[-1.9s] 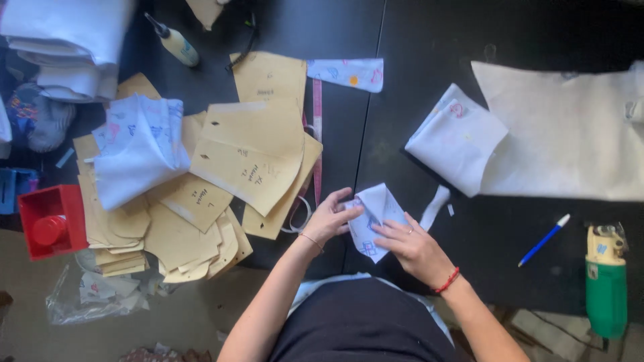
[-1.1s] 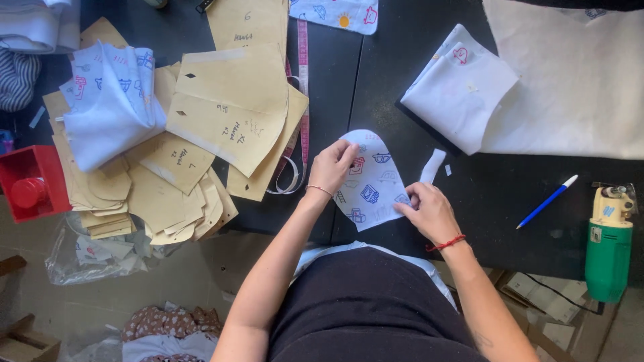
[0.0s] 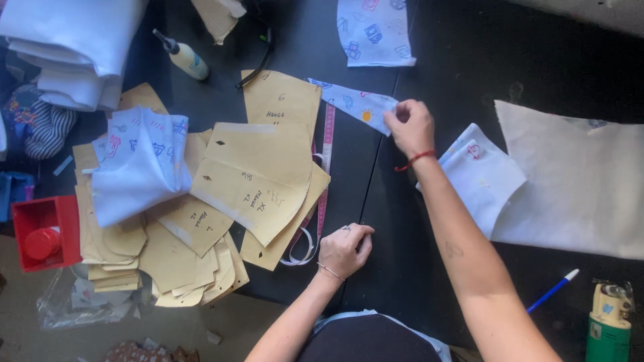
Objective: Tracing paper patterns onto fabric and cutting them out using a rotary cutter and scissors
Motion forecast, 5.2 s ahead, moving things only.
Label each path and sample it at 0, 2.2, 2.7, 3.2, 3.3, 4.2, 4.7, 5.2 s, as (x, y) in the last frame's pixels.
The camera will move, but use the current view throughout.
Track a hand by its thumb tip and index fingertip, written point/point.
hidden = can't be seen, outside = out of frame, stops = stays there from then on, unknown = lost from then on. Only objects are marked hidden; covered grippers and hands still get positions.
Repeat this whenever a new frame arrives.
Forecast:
fabric scrap with pink print: hidden hidden (76, 290) (38, 308) (31, 315) (80, 289) hidden hidden
long printed fabric scrap: hidden hidden hidden hidden hidden (118, 301) (59, 314) outside
left hand: (368, 236)/(371, 233) (70, 310)/(60, 294) (70, 296)/(66, 300) outside outside (139, 286)/(131, 296) (75, 300)/(72, 301) outside
right hand: (386, 118)/(397, 116) (284, 261)/(284, 237) unknown

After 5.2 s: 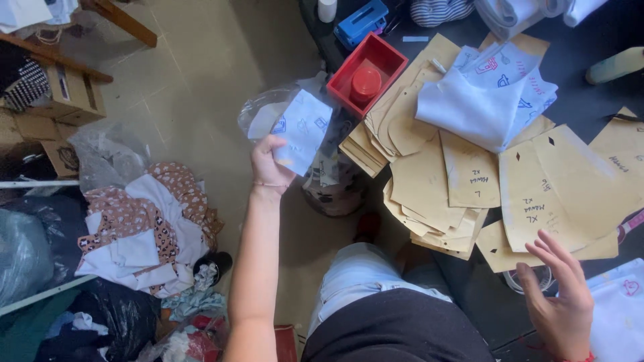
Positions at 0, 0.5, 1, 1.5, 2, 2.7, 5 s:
long printed fabric scrap: (301, 131) outside outside outside outside stops
XL paper sleeve pattern: (558, 189) (558, 189) (558, 189) (558, 189) (558, 189) (612, 183) outside
left hand: (286, 141)/(301, 118) outside/(541, 340) outside outside/(555, 360) (576, 292)/(573, 271) (568, 270)/(607, 257) (492, 287)/(493, 287)
right hand: (519, 268)/(527, 246) outside/(610, 268) outside outside outside outside outside

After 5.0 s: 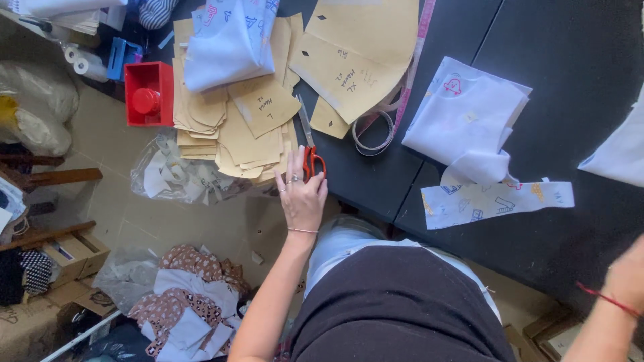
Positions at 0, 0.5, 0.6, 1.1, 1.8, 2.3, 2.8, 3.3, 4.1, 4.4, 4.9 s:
long printed fabric scrap: (488, 199) (488, 199) (488, 199) (488, 199) (495, 194) (489, 199) (484, 200) (483, 200) (508, 200) stops
orange-handled scissors: (310, 149) (328, 150) (327, 162) (454, 235) (479, 266) (466, 251) (461, 251) (457, 243) (490, 245) (505, 263) (493, 282)
small fabric rectangle with orange print: hidden hidden hidden hidden hidden hidden hidden hidden (463, 136) (493, 105) (494, 96)
left hand: (323, 180)/(321, 179) (331, 173)/(314, 164) (332, 182)/(320, 176) (434, 207)/(433, 209) (452, 216)/(438, 208) (450, 222)/(443, 220) (445, 226)/(437, 222) (442, 231)/(435, 229) (465, 151)/(466, 139) (490, 106)/(502, 88) (457, 155)/(449, 157)
right hand: (638, 219)/(628, 250) (388, 213)/(378, 207) (390, 219)/(375, 211) (443, 277)/(435, 242) (487, 292)/(458, 283) (456, 281)/(451, 255) (446, 282)/(449, 261) (441, 269)/(443, 248) (470, 272)/(466, 245) (477, 288)/(482, 260) (486, 306)/(470, 294)

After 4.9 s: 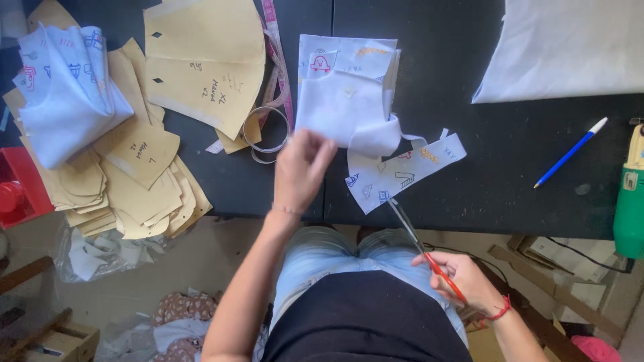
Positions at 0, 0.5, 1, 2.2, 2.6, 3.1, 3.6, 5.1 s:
long printed fabric scrap: (401, 171) (400, 170) (398, 171) (390, 175) (390, 175) (398, 173) (398, 173) (71, 245)
orange-handled scissors: (424, 251) (410, 247) (397, 233) (382, 224) (377, 218) (414, 211) (506, 200) hidden
small fabric rectangle with blue print: hidden hidden hidden hidden (356, 207) (333, 147) (376, 73) hidden
left hand: (335, 143)/(329, 147) (367, 205)/(360, 201) (367, 207)/(365, 205) (358, 206)/(353, 206) (360, 211)/(356, 209) (325, 143)/(334, 132) (345, 109)/(341, 105) (91, 246)/(75, 247)
right hand: (424, 277)/(413, 265) (408, 276)/(400, 253) (391, 260)/(385, 236) (372, 258)/(373, 232) (368, 251)/(369, 225) (402, 250)/(402, 211) (480, 228)/(494, 214) unknown

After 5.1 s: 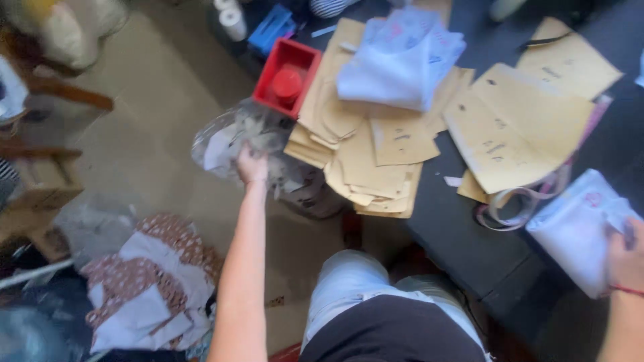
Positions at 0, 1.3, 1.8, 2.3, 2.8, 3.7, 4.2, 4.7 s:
folded white fabric with red car print: hidden (594, 249) (590, 233) (595, 232) (588, 249) (594, 247) (585, 228) (595, 235)
small fabric rectangle with orange print: hidden (633, 256) (629, 254) (624, 251) (620, 249) (606, 240) hidden hidden
left hand: (263, 153)/(252, 143) (584, 276)/(589, 273) (603, 217)/(602, 188) (628, 227)/(619, 216) (563, 280)/(578, 276) (580, 285)/(595, 280) (584, 207)/(583, 194) (639, 236)/(606, 216)

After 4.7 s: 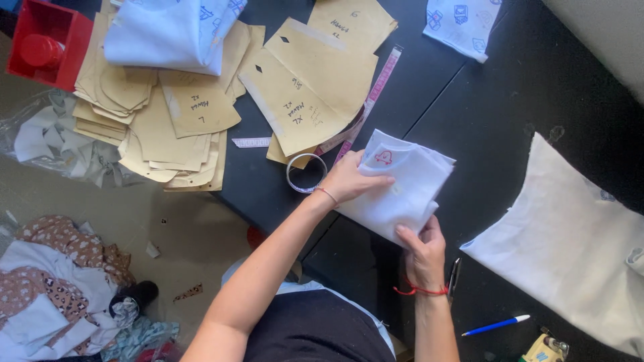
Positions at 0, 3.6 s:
left hand: (391, 184)/(381, 168) outside
right hand: (398, 227)/(414, 211) outside

